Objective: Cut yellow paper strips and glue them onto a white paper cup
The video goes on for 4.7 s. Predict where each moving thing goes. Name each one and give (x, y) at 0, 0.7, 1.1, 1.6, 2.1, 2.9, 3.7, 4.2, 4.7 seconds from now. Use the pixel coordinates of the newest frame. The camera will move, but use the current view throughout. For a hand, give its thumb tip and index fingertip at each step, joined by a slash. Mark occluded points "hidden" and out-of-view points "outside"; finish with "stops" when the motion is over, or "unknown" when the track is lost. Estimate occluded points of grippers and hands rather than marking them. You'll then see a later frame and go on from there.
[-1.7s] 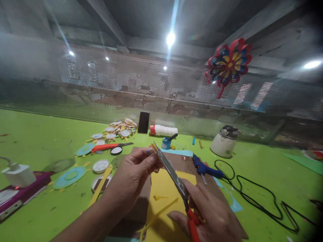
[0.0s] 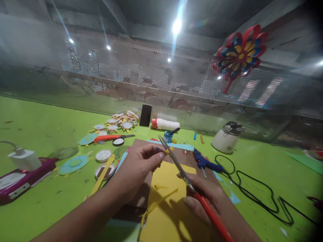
scissors with red and yellow handles: (190, 185) (188, 186) (187, 185) (186, 185) (202, 171) (205, 175) (197, 178) (189, 188) (189, 189)
short yellow paper strip: (167, 152) (167, 152) (167, 151) (164, 155) (174, 173) (181, 172) (173, 164) (163, 150) (162, 151)
left hand: (166, 153)/(168, 157) (167, 153)/(166, 160) (166, 153)/(166, 159) (166, 152)/(164, 159) (182, 180)/(183, 184) (184, 181)/(181, 180) (173, 166)/(174, 171) (166, 152)/(164, 155) (165, 153)/(163, 156)
right hand: (181, 198)/(176, 182) (179, 196)/(174, 181) (178, 194)/(175, 190) (178, 194)/(174, 185) (189, 179)/(186, 161) (189, 175)/(190, 162) (185, 182)/(183, 175) (188, 207)/(176, 191) (189, 206)/(174, 184)

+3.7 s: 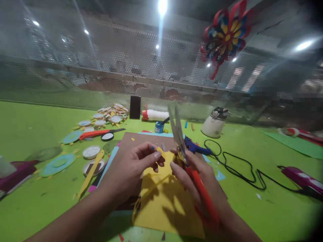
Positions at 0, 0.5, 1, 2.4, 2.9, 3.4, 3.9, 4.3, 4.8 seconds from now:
scissors with red and yellow handles: (185, 163) (177, 172) (177, 173) (177, 173) (175, 173) (174, 174) (180, 164) (180, 161) (180, 181)
short yellow paper strip: (161, 152) (150, 139) (149, 141) (147, 140) (147, 142) (147, 140) (147, 140) (154, 146) (158, 151)
left hand: (161, 153)/(163, 159) (152, 141)/(151, 144) (151, 142)/(150, 146) (150, 141)/(149, 146) (149, 141)/(148, 146) (149, 141)/(147, 145) (150, 140)/(148, 145) (156, 147)/(154, 150) (158, 153)/(159, 155)
right hand: (173, 167)/(172, 161) (174, 190)/(165, 177) (175, 189)/(163, 171) (171, 188)/(165, 173) (169, 185)/(163, 179) (167, 184)/(163, 175) (170, 168)/(170, 161) (179, 163)/(177, 156) (169, 155)/(166, 153)

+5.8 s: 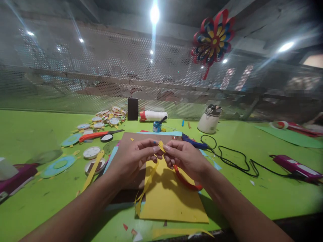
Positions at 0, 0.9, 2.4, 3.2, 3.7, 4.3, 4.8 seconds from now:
short yellow paper strip: (161, 146) (160, 149) (158, 151) stops
left hand: (160, 150)/(163, 148) (160, 148)/(158, 153) (160, 152)/(159, 154) (87, 157)/(79, 164) (101, 166)/(88, 170) (100, 166)/(94, 169) (93, 164)/(91, 166)
right hand: (164, 148)/(165, 155) (161, 151)/(162, 158) (159, 156)/(161, 159) (156, 159)/(161, 162) (157, 158)/(159, 159) stops

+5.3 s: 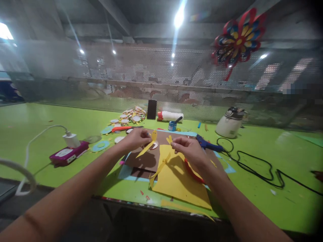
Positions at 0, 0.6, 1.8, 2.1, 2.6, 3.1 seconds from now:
round white and brown piece with long yellow strip: (151, 144) (162, 150) (166, 148) (166, 149) (164, 147) (158, 143)
left hand: (152, 140)/(150, 141) (167, 146)/(167, 143) (166, 148)/(165, 142) (166, 149)/(166, 142) (166, 147)/(165, 143) (160, 144)/(158, 140)
right hand: (171, 144)/(172, 146) (166, 148)/(167, 150) (168, 150)/(168, 152) (168, 152)/(169, 153) (168, 148)/(168, 147) (180, 138)/(180, 139)

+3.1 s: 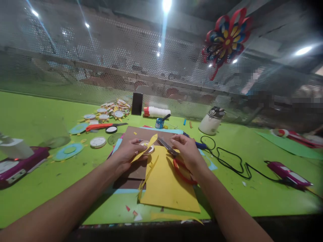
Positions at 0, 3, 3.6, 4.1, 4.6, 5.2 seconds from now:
round white and brown piece with long yellow strip: (146, 147) (140, 142) (142, 143) stops
left hand: (148, 147)/(146, 142) (143, 142)/(140, 137) (145, 144)/(143, 139) (144, 143)/(143, 139) (146, 143)/(146, 139) (146, 142)/(145, 139)
right hand: (170, 140)/(170, 141) outside (185, 126)/(184, 126) (168, 116)/(167, 116) (165, 114)/(165, 114) (163, 114)/(164, 114)

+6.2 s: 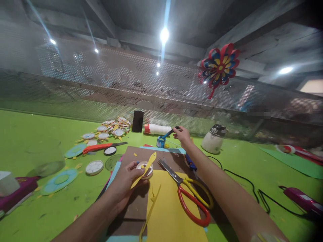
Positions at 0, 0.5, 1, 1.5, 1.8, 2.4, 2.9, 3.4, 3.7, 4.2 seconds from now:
round white and brown piece with long yellow strip: (145, 169) (147, 172) (149, 173) (152, 176) (152, 176) (153, 181) (152, 183) (151, 185) (152, 188) (152, 188)
black pen with blue-coated tip: (171, 132) (184, 137) (187, 157) (183, 158) (184, 160) (174, 174) (172, 176) (169, 179) (169, 183) (170, 180)
left hand: (148, 168)/(147, 164) (151, 173)/(150, 166) (154, 173)/(152, 167) (155, 174)/(156, 166) (157, 173)/(155, 166) (153, 180)/(155, 172) (152, 184)/(158, 176) (152, 185)/(157, 175) (152, 186)/(158, 179) (153, 186)/(157, 178)
right hand: (173, 127)/(173, 126) (190, 129)/(192, 133) (198, 148)/(193, 147) (196, 152)/(191, 152) (194, 156)/(193, 154) (181, 179)/(177, 171) (178, 181)/(174, 173) (176, 184)/(172, 178) (176, 189)/(171, 184) (179, 185)/(175, 178)

